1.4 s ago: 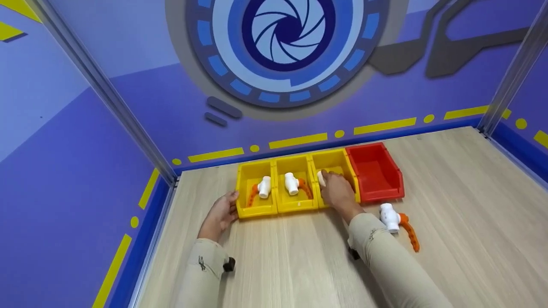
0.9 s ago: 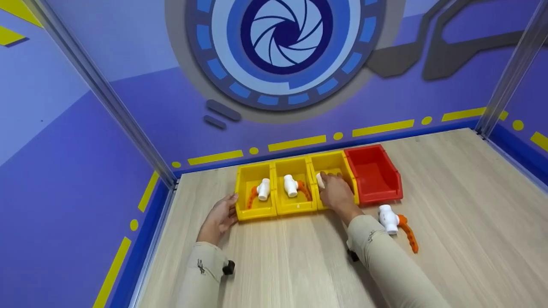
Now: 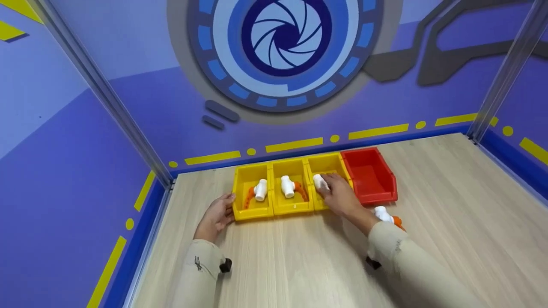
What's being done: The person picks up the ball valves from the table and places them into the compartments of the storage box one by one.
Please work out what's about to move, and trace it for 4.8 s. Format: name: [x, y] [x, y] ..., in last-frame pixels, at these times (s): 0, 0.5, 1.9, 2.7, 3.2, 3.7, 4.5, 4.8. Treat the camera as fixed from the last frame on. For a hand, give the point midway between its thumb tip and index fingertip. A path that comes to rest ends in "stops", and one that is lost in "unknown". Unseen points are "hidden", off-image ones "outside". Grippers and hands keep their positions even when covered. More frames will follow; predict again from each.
white ball valve with orange handle: [387, 219] [387, 219] [382, 218] [381, 218] [382, 217] [383, 207] [375, 180] [370, 178]
right hand: [323, 184] [366, 198] [382, 225] [380, 225] [379, 224] [379, 214] [374, 181] [369, 182]

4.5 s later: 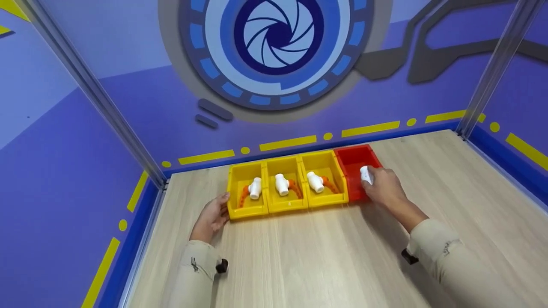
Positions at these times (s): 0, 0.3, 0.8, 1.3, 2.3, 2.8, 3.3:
white ball valve with orange handle: [368, 176] [363, 175] [357, 176] [355, 176] [351, 172] stops
right hand: [367, 177] [362, 179] [356, 185] [355, 186] [351, 172] stops

